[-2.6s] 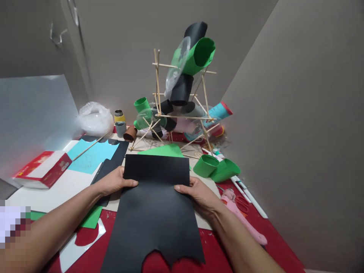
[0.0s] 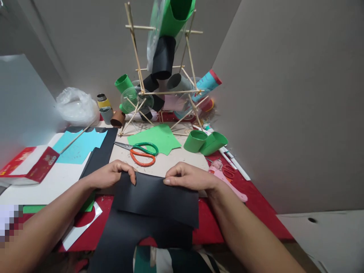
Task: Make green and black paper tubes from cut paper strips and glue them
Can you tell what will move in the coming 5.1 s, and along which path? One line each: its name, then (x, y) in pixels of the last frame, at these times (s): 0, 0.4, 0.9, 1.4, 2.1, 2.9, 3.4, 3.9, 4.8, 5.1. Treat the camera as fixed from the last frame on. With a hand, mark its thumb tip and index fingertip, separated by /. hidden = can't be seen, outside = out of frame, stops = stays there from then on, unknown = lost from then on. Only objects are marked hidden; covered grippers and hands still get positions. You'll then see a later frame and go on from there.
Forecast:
black paper sheet with scalloped edge: (152, 215) (155, 216) (155, 218) (145, 206) (154, 178) (141, 176) (141, 180) (142, 195) (128, 215) (123, 216)
left hand: (128, 181)/(133, 185) (128, 159)/(133, 161) (166, 184)/(152, 187) (149, 172)/(138, 179) (108, 137)/(113, 141) (127, 162)/(127, 162) (129, 168)/(130, 167) (127, 176)/(131, 174) (129, 169)/(130, 173) (125, 168)/(126, 173)
right hand: (163, 183)/(174, 191) (163, 183)/(175, 190) (164, 185)/(175, 192) (169, 175)/(176, 184) (181, 158)/(186, 168) unknown

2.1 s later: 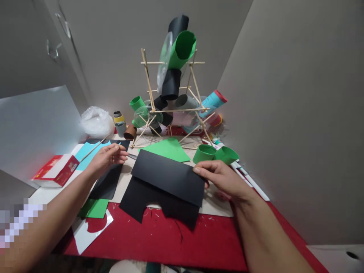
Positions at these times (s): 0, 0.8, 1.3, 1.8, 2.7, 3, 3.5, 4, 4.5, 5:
black paper sheet with scalloped edge: (164, 188) (151, 186) (152, 190) (153, 204) (139, 221) (134, 221) (153, 186) (142, 181) (129, 173) (127, 172)
left hand: (124, 147)/(128, 152) (139, 172)/(139, 172) (141, 177)/(142, 176) (140, 184)/(143, 182) (141, 177)/(142, 181) (138, 176)/(139, 181) (115, 151)/(117, 156) (149, 184)/(147, 186) (136, 176)/(132, 172) (139, 173)/(137, 170)

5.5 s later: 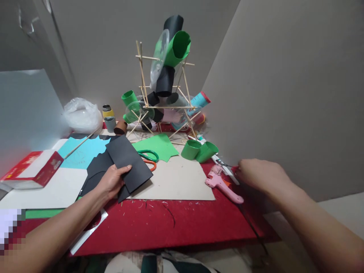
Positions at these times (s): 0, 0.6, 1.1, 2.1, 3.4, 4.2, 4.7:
black paper sheet with scalloped edge: (118, 168) (119, 166) (109, 143) (151, 141) (153, 172) stops
large scissors with green and orange handles: (146, 158) (146, 158) (146, 158) (216, 199) (200, 240) (194, 232) (192, 236)
small red scissors: (226, 175) (233, 174) (229, 183) stops
left hand: (136, 167)/(135, 160) (127, 161)/(128, 158) (106, 150)/(107, 145) (146, 152)/(149, 148) (140, 179)/(141, 172) (142, 181)/(142, 175) (143, 182)/(142, 175)

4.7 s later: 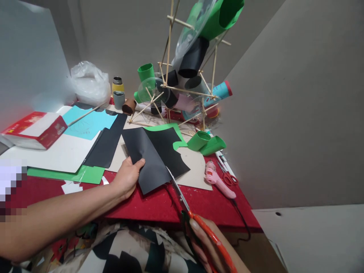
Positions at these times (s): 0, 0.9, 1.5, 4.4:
black paper sheet with scalloped edge: (160, 154) (167, 158) (167, 161) (170, 174)
large scissors with green and orange handles: (189, 214) (188, 211) (187, 208) (182, 205)
left hand: (150, 160)/(148, 154) (156, 164)/(154, 159) (158, 167)/(158, 164) (149, 152)/(151, 148)
right hand: (188, 217)/(188, 237) (189, 214)/(182, 229) (185, 210)/(185, 228) (183, 213)/(175, 216)

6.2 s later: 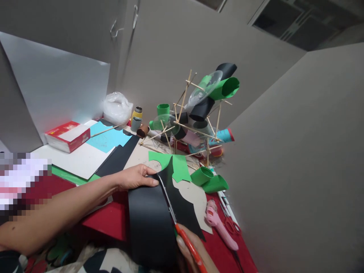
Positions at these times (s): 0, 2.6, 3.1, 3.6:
black paper sheet with scalloped edge: (177, 201) (176, 193) (122, 110) (125, 143)
black rectangular paper strip: hidden (152, 216) (120, 144) (102, 148)
large scissors with green and orange handles: (177, 226) hidden hidden (168, 184)
left hand: (162, 184)/(164, 186) (157, 184)/(152, 183) (107, 119)/(107, 122) (107, 123)/(104, 128)

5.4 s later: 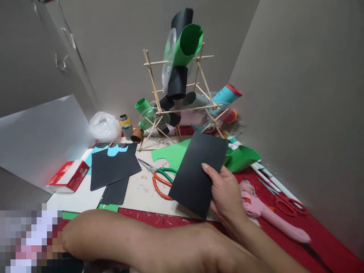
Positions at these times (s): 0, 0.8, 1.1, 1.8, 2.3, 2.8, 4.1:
black rectangular paper strip: (199, 173) (206, 170) (193, 181) (176, 168) (169, 159) (175, 169) (183, 179)
large scissors with green and orange handles: (161, 177) (161, 174) (157, 182) (152, 190) stops
right hand: (200, 163)/(202, 160) (204, 161)/(205, 158) (194, 165)/(192, 159) (195, 166)/(198, 148) (181, 174)/(182, 190) (186, 167)/(180, 168) (189, 177)/(187, 173)

